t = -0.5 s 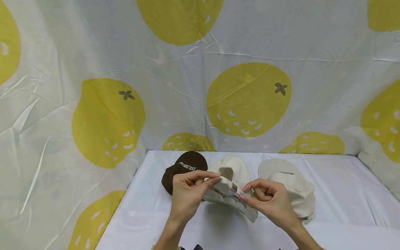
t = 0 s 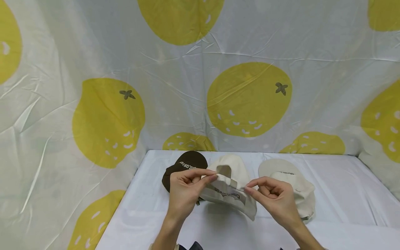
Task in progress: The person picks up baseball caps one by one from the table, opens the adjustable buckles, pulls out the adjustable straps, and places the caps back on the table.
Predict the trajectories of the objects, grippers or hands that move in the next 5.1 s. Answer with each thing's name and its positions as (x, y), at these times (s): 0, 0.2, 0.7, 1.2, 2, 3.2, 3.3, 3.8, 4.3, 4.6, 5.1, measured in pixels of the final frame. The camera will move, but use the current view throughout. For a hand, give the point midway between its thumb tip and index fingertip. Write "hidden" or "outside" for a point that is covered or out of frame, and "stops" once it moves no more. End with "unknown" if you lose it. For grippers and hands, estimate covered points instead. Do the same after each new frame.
cream baseball cap with dark lettering: (230, 183) (229, 182) (229, 182) (228, 181) (227, 179) (232, 179) (232, 179) (233, 180) (230, 179) (230, 179) (219, 181)
left hand: (212, 178) (212, 178) (216, 187) (227, 191) (246, 186) (244, 183) (244, 183) (247, 185) (245, 179) (247, 179) (244, 183)
right hand: (244, 190) (247, 188) (253, 182) (255, 181) (250, 185) (249, 185) (248, 186) (248, 188) (240, 191) stops

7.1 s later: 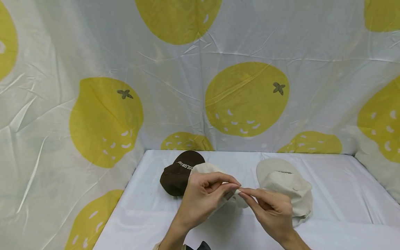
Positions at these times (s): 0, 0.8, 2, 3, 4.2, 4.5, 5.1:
cream baseball cap with dark lettering: (216, 189) (220, 189) (222, 185) (228, 183) (229, 183) (229, 183) (233, 184)
left hand: (234, 188) (229, 183) (198, 173) (221, 184) (214, 170) (210, 172) (225, 184)
right hand: (238, 195) (239, 194) (233, 195) (230, 203) (234, 197) (236, 196) (240, 190)

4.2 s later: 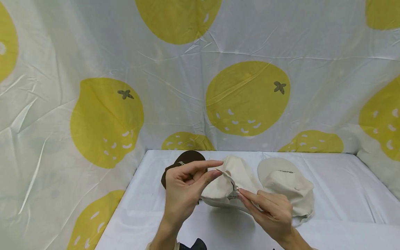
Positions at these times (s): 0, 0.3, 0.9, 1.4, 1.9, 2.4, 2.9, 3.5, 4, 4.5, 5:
left hand: (215, 170) (211, 172) (227, 184) (235, 187) (237, 184) (235, 184) (235, 185) (233, 188) (229, 191) (219, 195) (210, 198)
right hand: (235, 197) (238, 196) (242, 189) (244, 188) (245, 187) (245, 187) (245, 188) (246, 188) (251, 184) (254, 182) (256, 181)

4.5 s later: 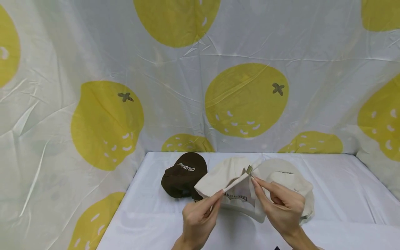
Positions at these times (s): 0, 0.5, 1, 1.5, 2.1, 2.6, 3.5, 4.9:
cream baseball cap with dark lettering: (230, 185) (229, 187) (227, 189) (227, 189) (225, 196) (226, 200) (224, 207) (226, 222)
left hand: (218, 196) (209, 199) (203, 201) (202, 205) (208, 214) (202, 197) (204, 182) (213, 193)
right hand: (252, 183) (254, 182) (253, 181) (253, 180) (248, 187) (247, 192) (243, 200) (242, 199)

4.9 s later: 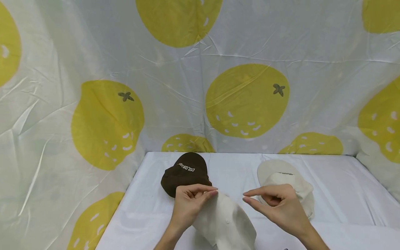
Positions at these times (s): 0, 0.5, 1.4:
right hand: (242, 200) (234, 205) (235, 205)

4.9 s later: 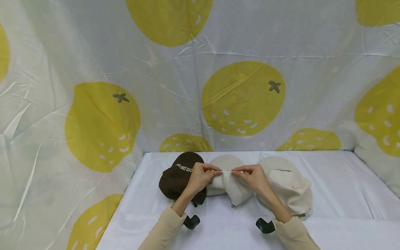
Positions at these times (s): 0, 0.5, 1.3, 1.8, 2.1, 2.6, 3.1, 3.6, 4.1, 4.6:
off-white baseball cap with small logo: (284, 187) (284, 187) (284, 187) (284, 187) (284, 187) (284, 187) (284, 187) (286, 191) (287, 202) (290, 216)
left hand: (218, 173) (219, 173) (244, 173) (266, 179) (275, 183) (279, 187) (281, 189) (281, 189) (283, 189) (277, 191)
right hand: (228, 173) (229, 173) (253, 170) (280, 175) (295, 180) (305, 186) (304, 190) (303, 192) (309, 191) (307, 193)

